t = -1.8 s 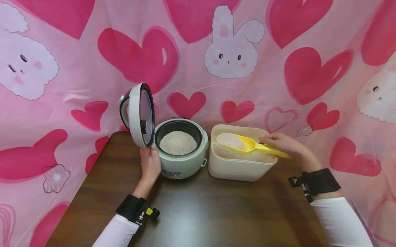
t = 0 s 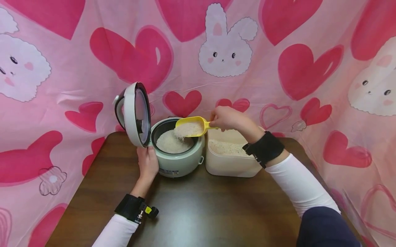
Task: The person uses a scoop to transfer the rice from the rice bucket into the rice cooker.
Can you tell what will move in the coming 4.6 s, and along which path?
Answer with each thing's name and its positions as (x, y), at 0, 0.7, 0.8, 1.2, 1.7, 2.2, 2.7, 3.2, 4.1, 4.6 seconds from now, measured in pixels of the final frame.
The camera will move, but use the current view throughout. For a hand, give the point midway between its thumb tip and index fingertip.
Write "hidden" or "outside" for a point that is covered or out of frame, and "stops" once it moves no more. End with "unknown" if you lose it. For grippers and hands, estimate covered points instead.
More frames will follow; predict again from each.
yellow plastic scoop: (199, 126) (197, 122) (196, 123) (194, 124) (205, 127) (234, 133) (254, 138) (253, 142) (239, 147) (230, 147)
right hand: (210, 126) (209, 126) (208, 127) (208, 128) (222, 134) (248, 140) (267, 144) (266, 147) (250, 151) (241, 150)

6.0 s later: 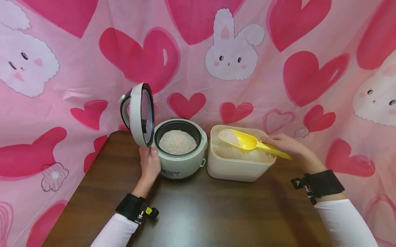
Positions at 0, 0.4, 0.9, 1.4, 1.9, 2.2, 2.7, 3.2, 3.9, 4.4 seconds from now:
yellow plastic scoop: (247, 142) (241, 137) (212, 130) (199, 131) (195, 131) (192, 129) (191, 127) (194, 127) (218, 165) (232, 194)
right hand: (266, 146) (258, 142) (228, 135) (214, 134) (210, 134) (207, 133) (206, 133) (210, 135) (235, 178) (245, 211)

